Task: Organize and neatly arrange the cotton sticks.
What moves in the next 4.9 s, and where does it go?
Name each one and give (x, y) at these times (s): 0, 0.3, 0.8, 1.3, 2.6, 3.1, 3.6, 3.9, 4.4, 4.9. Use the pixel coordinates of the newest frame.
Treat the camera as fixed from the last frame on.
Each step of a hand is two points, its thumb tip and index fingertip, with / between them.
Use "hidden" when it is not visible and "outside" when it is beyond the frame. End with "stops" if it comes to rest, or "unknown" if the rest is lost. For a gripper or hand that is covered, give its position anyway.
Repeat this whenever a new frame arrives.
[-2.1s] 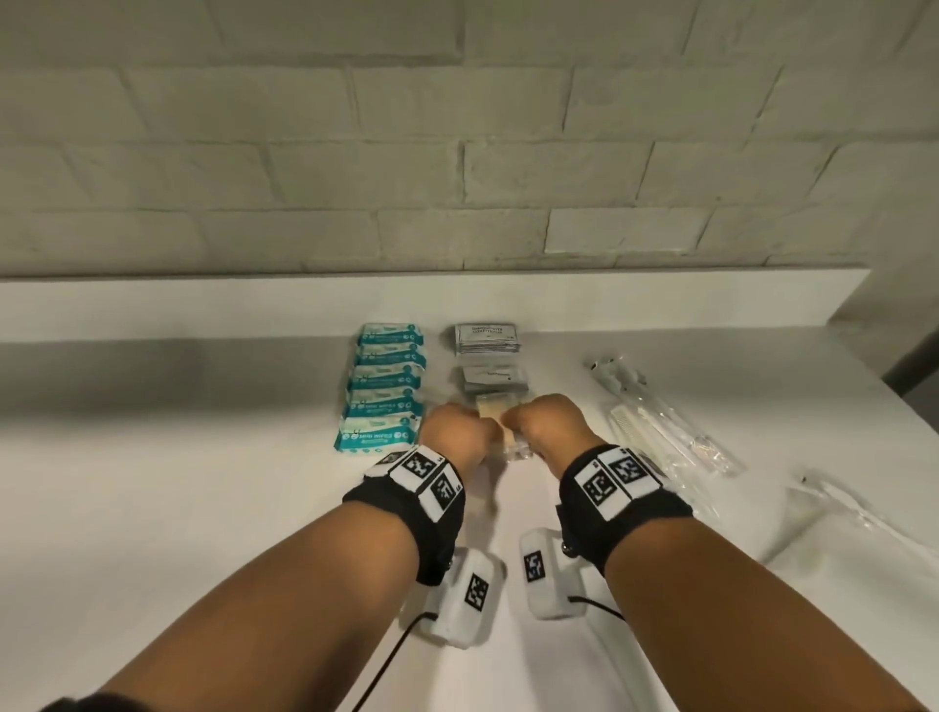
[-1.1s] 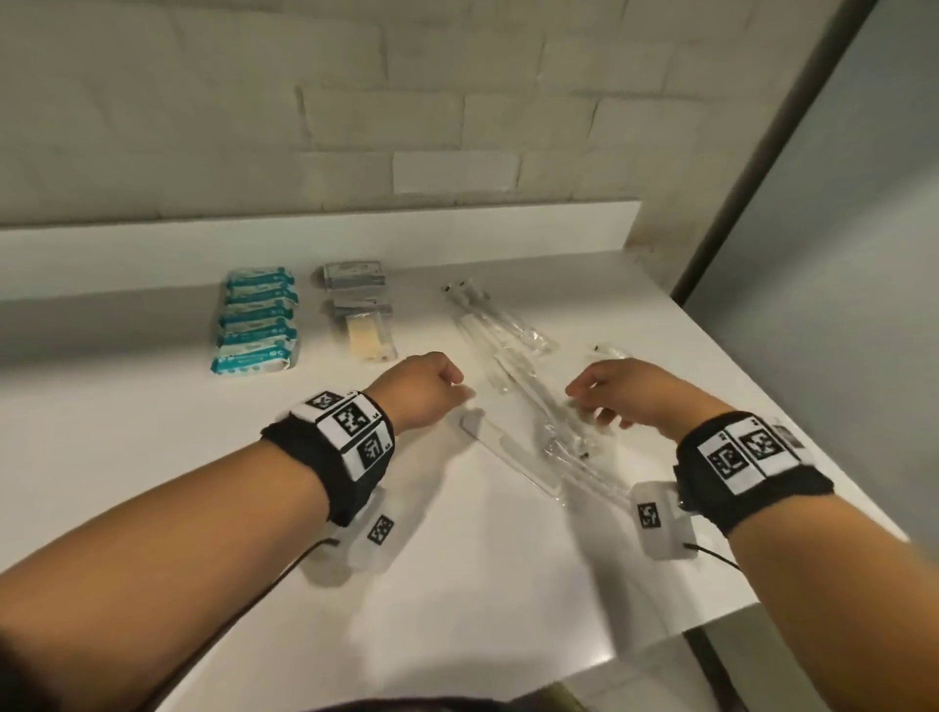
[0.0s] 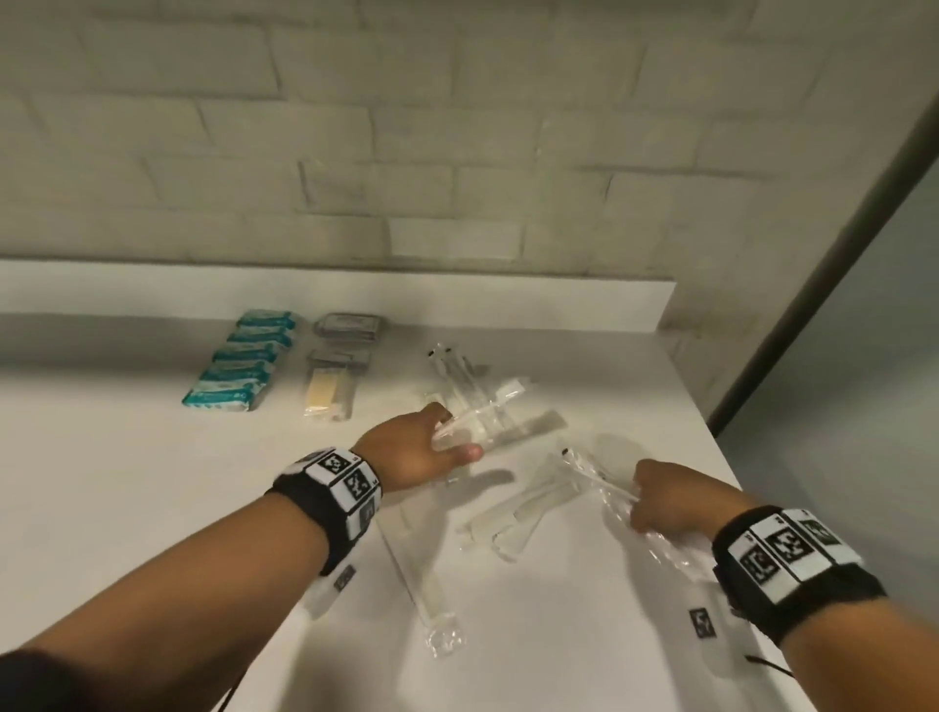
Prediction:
wrapped white stick with dark tip: (477, 413) (469, 456) (428, 517) (516, 470) (450, 364) (437, 338) stops
wrapped white stick with dark tip: (624, 496) (614, 438) hidden hidden (503, 346) (454, 342) (450, 333) stops
wrapped white stick with dark tip: (616, 486) (609, 428) hidden hidden hidden hidden (478, 297) (453, 318) (449, 320) (463, 313)
wrapped white stick with dark tip: (455, 385) (455, 385) (448, 378) (543, 366) hidden hidden hidden hidden hidden hidden
wrapped white stick with dark tip: (472, 382) (472, 382) (457, 367) (549, 349) (502, 267) stops
left hand: (480, 448)/(452, 420) (453, 473)/(438, 450) (418, 529)/(402, 520) (480, 475)/(466, 467) (457, 421)/(452, 379) (472, 418)/(462, 352) (474, 416)/(470, 374) (474, 416)/(470, 371) (474, 417)/(470, 371) (493, 425)/(493, 356)
right hand: (638, 519)/(639, 500) (626, 456)/(625, 450) (477, 410)/(483, 403) (574, 388)/(571, 370) (512, 382)/(518, 375) (511, 352)/(511, 347) (502, 338)/(497, 338) (502, 372)/(473, 360) (512, 369)/(514, 373) (544, 351)/(551, 348)

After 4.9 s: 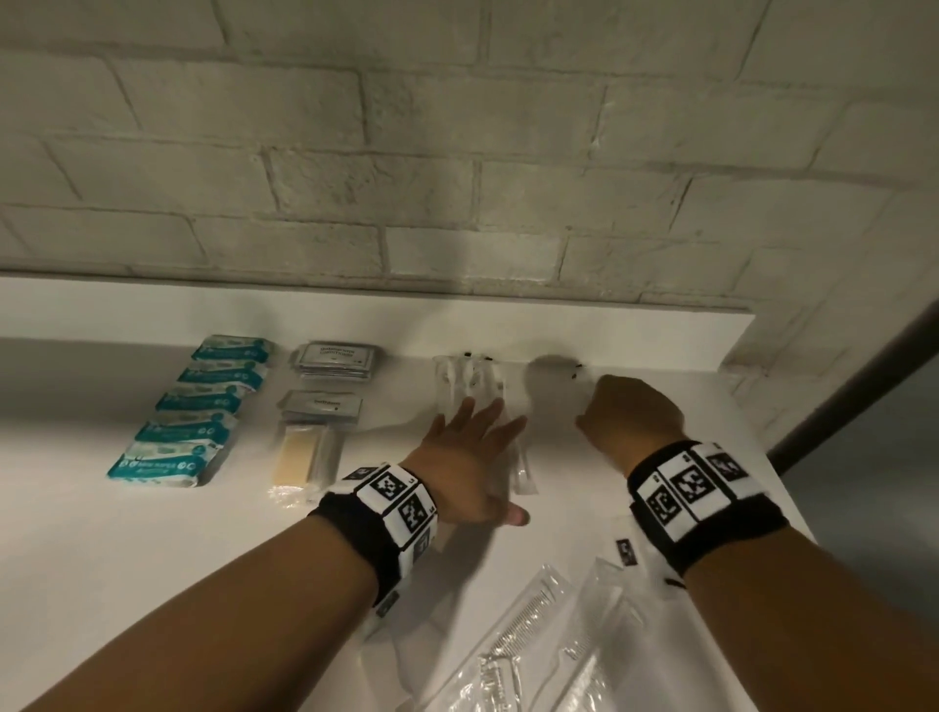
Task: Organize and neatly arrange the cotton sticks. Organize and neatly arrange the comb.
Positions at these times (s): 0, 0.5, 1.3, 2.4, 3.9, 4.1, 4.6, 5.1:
wrapped white stick with dark tip: hidden hidden (529, 430) (528, 413) (500, 418) stops
wrapped white stick with dark tip: (584, 382) (584, 382) (584, 382) (584, 382) (526, 424) (526, 413) stops
white comb in clear wrapper: hidden hidden hidden hidden (383, 661) (383, 661) (404, 677) outside
white comb in clear wrapper: (506, 631) (506, 631) (506, 631) (506, 631) (506, 631) (506, 631) (518, 630) (554, 632)
white comb in clear wrapper: (587, 639) (587, 639) (587, 639) (587, 639) (587, 639) (587, 639) (549, 621) (576, 554)
left hand: (522, 516)/(521, 414) (518, 488)/(511, 422) (540, 518)/(536, 419) (538, 515)/(522, 404) (495, 496)/(479, 406) (487, 511)/(481, 438) outside/(385, 675) outside
right hand: (587, 409)/(594, 400) (661, 435)/(661, 424) (584, 415)/(592, 397) (565, 437)/(555, 431) (538, 449)/(542, 408) (580, 484)/(580, 445) (584, 709)/(574, 644) (605, 683)/(617, 639)

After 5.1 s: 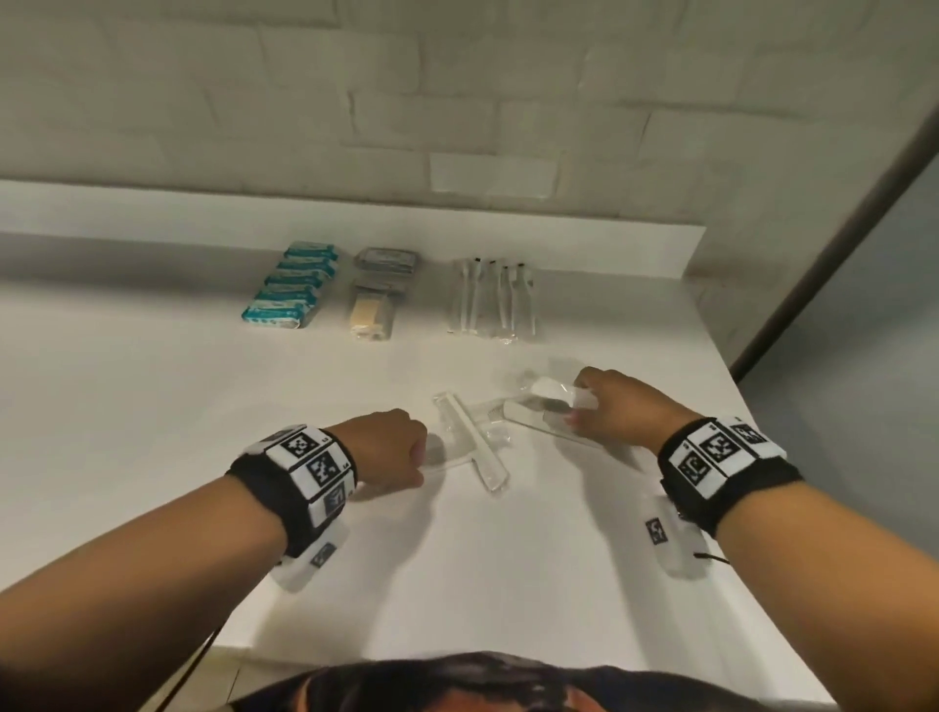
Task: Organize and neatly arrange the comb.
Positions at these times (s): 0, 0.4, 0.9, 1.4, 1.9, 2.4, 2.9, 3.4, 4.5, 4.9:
white comb in clear wrapper: (450, 460) (438, 460) (432, 407) (546, 497) (502, 422) (607, 284) (596, 288) (576, 304) (579, 324) (597, 319)
white comb in clear wrapper: (472, 442) (472, 442) (472, 442) (485, 562) (473, 434) (609, 348) (651, 321) (611, 310) (641, 295) (655, 306)
white comb in clear wrapper: (540, 421) (524, 410) (505, 400) (548, 410) (569, 418) (661, 419) (660, 389) stops
white comb in clear wrapper: (560, 392) (533, 438) (511, 409) (567, 402) (587, 416) (678, 421) (696, 380) stops
left hand: (422, 478)/(418, 459) (405, 493)/(412, 467) (390, 404)/(385, 404) (511, 548)/(499, 498) (443, 455)/(449, 435) (620, 330)/(611, 330) (614, 284)/(609, 312) (597, 341)/(590, 321) (593, 331)/(589, 305) (607, 321)/(605, 296)
right hand: (566, 414)/(577, 399) (573, 466)/(570, 449) (517, 432)/(536, 399) (570, 437)/(580, 434) (589, 448)/(601, 453) (660, 349)/(659, 376) (643, 304)/(653, 311) (627, 341)/(612, 302) (642, 260)/(640, 256) (660, 334)/(649, 330)

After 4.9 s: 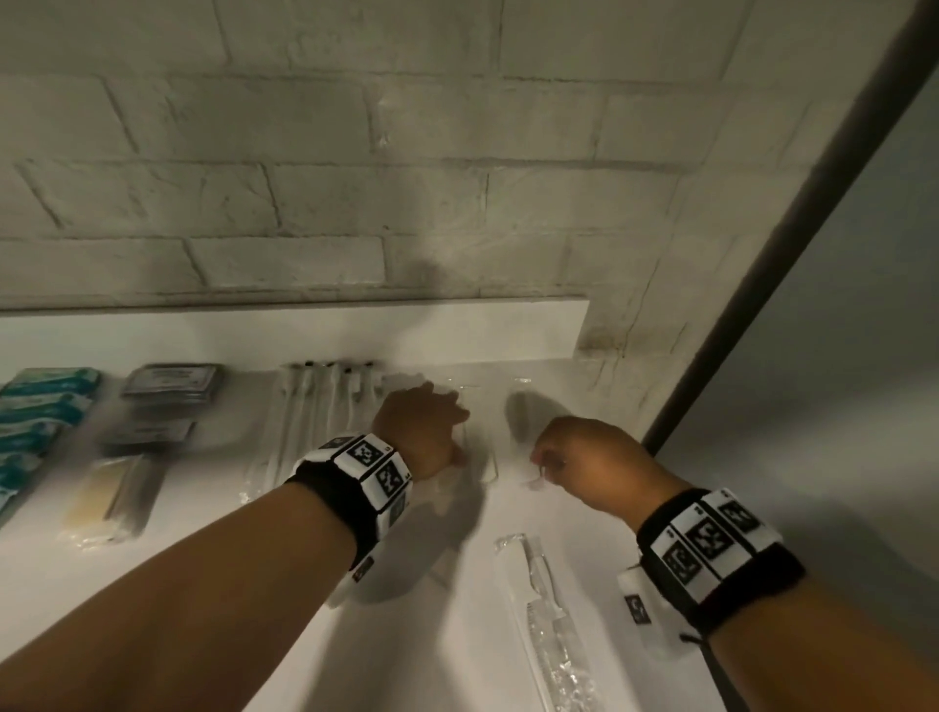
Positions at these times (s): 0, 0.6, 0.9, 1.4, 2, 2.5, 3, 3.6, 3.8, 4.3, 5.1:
white comb in clear wrapper: (472, 429) (448, 394) (447, 391) hidden hidden hidden hidden hidden hidden hidden (476, 407)
white comb in clear wrapper: (530, 433) (496, 431) (505, 434) (505, 434) (505, 434) hidden hidden hidden hidden hidden hidden
white comb in clear wrapper: (537, 624) (537, 624) (554, 649) (572, 532) (553, 440) (533, 435) (560, 435) (560, 435) (560, 435) (560, 435) hidden
white comb in clear wrapper: (559, 631) (559, 631) (559, 631) (559, 631) (559, 631) (559, 631) (605, 675) (621, 499) (602, 397) (594, 441) (596, 443)
left hand: (474, 452)/(473, 407) (492, 461)/(479, 428) (491, 462)/(477, 429) (493, 463)/(486, 418) (495, 462)/(489, 415) (527, 473)/(510, 421) (524, 469)/(509, 427) (526, 476)/(513, 424) (528, 472)/(514, 421) (549, 447)/(536, 404) (565, 471)/(550, 435)
right hand: (542, 469)/(530, 457) (520, 475)/(508, 431) (505, 575)/(505, 496) (551, 456)/(534, 458) (577, 458)/(578, 450) (554, 473)/(536, 418) (523, 576)/(530, 497) (598, 424)/(591, 417) (639, 380)/(643, 370) (604, 437)/(587, 415) (593, 457)/(570, 417)

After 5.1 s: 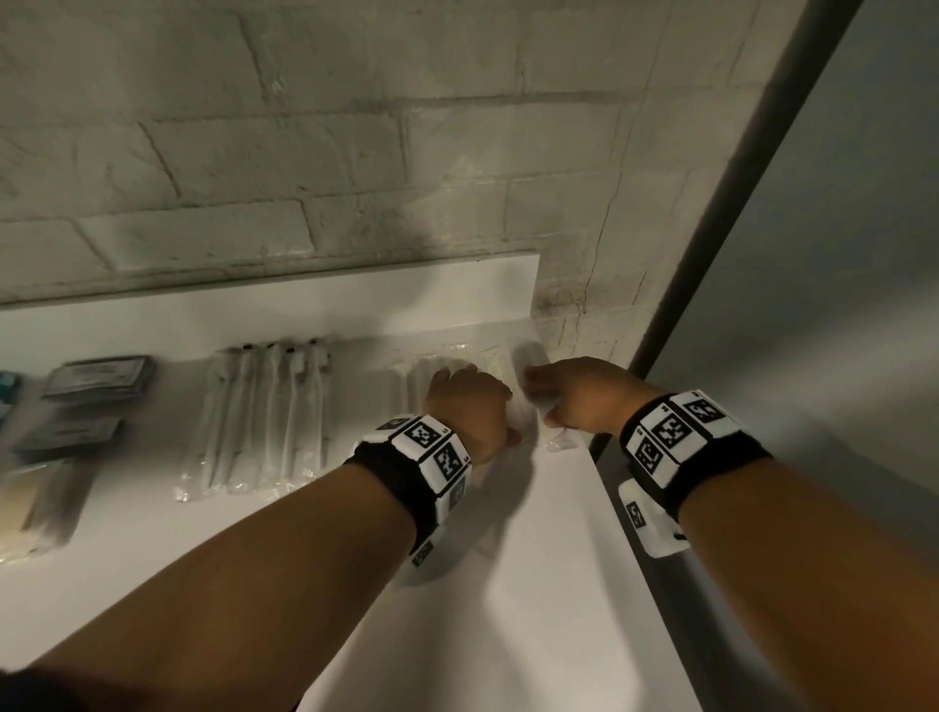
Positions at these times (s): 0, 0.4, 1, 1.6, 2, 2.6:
white comb in clear wrapper: (425, 377) (417, 373) (404, 365) (387, 368) (364, 386) (386, 376)
white comb in clear wrapper: hidden hidden hidden (424, 372) (408, 398) (420, 376)
white comb in clear wrapper: hidden hidden (470, 397) (455, 391) (443, 383) (448, 379)
white comb in clear wrapper: (547, 404) (532, 403) (514, 396) (516, 365) stops
left hand: (521, 435)/(506, 399) (487, 428)/(474, 387) (457, 414)/(451, 377) (445, 427)/(442, 389) (395, 429)/(399, 408) (422, 430)/(438, 424)
right hand: (549, 418)/(526, 379) (529, 422)/(512, 403) (503, 422)/(485, 400) (480, 439)/(458, 415) (448, 449)/(431, 429) (476, 423)/(470, 428)

